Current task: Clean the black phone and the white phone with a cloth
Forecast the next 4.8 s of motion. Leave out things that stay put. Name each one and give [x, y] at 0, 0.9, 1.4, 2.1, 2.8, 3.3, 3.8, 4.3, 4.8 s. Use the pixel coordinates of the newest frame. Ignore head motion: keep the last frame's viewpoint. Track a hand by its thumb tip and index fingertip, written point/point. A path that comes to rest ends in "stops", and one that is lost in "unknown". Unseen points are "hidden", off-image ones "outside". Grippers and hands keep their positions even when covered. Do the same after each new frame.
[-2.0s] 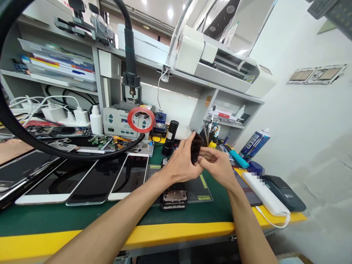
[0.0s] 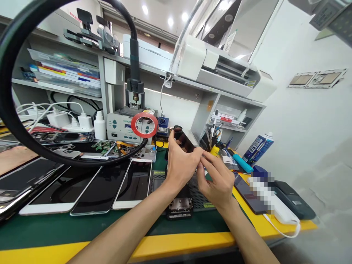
black phone: [186, 145] [183, 144] [184, 144] [184, 144] [184, 144] [184, 144] [188, 147] [189, 149] [189, 153]
left hand: [198, 147]/[179, 129] [195, 149]/[173, 126] [195, 149]/[174, 125] [195, 149]/[175, 125] [195, 151]/[175, 126] [194, 150]/[173, 125] [197, 154]/[181, 128] [198, 156]/[183, 130] [199, 158]/[183, 133]
right hand: [200, 166]/[196, 156] [198, 163]/[193, 155] [199, 162]/[194, 155] [199, 161]/[194, 156] [198, 161]/[194, 157] [198, 162]/[193, 157] [198, 161]/[195, 157] [196, 163]/[194, 162] [193, 169]/[192, 165]

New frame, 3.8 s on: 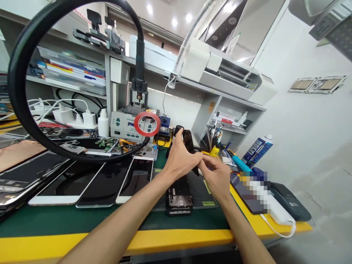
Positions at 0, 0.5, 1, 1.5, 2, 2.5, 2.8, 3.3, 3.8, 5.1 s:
right hand: [199, 160]/[196, 156] [197, 163]/[194, 161] [193, 168]/[193, 164] [195, 167]/[194, 167] [195, 167]/[195, 170] [193, 168]/[193, 167] [192, 167]/[193, 168] [192, 169]/[192, 167] [190, 168]/[191, 167] [192, 170]/[190, 164]

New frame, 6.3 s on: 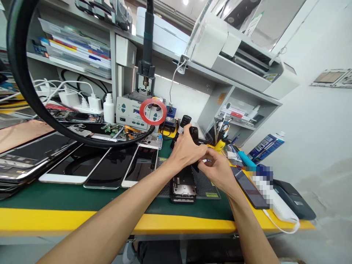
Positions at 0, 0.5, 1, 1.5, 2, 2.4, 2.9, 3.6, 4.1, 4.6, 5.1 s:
black phone: [195, 142] [195, 142] [195, 142] [204, 140] [205, 139] [206, 138] [210, 145] [204, 149] [206, 146] [204, 146] [202, 142]
left hand: [202, 146]/[192, 125] [202, 146]/[190, 123] [203, 146]/[189, 123] [206, 151]/[198, 118] [206, 151]/[196, 118] [210, 147]/[200, 122] [203, 133]/[204, 130] [207, 136]/[203, 131] [205, 133]/[211, 128] [206, 134]/[210, 126] [200, 129]/[209, 130]
right hand: [199, 162]/[196, 155] [199, 163]/[196, 156] [200, 164]/[197, 156] [201, 163]/[201, 150] [201, 162]/[201, 152] [206, 157]/[205, 148] [220, 153]/[217, 144] [223, 152]/[221, 149] [227, 150]/[222, 147] [225, 148]/[220, 150] [217, 151]/[212, 153]

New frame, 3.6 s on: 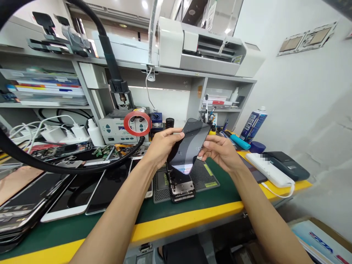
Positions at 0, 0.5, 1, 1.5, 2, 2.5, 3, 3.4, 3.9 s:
black phone: [189, 146] [189, 143] [188, 143] [185, 140] [182, 140] [180, 139] [177, 136] [173, 134] [172, 132]
left hand: [187, 134]/[185, 129] [185, 131]/[190, 125] [186, 132]/[190, 123] [180, 129]/[189, 127] [177, 128]/[189, 129] [174, 127]/[187, 129] [169, 125]/[183, 126] [164, 124]/[180, 123] [162, 124]/[181, 127]
right hand: [204, 144]/[203, 141] [207, 141]/[204, 140] [205, 140]/[203, 143] [199, 145]/[198, 147] [194, 149]/[194, 152] [191, 153]/[191, 156] [188, 157]/[187, 159] [185, 157]/[183, 156] [185, 154]/[183, 156]

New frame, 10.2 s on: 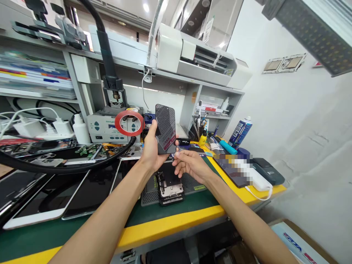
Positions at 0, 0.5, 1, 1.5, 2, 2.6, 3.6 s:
black phone: [166, 130] [169, 130] [172, 131] [172, 131] [171, 131] [173, 132] [175, 134]
left hand: [156, 120]/[174, 127] [162, 122]/[177, 130] [165, 123]/[180, 135] [164, 125]/[178, 136] [163, 126]/[177, 137] [165, 129]/[180, 137] [168, 129]/[183, 136]
right hand: [176, 153]/[175, 159] [182, 152]/[178, 150] [183, 153]/[178, 150] [184, 152]/[179, 149] [184, 152]/[179, 148] [183, 154]/[180, 149] [182, 146]/[180, 148]

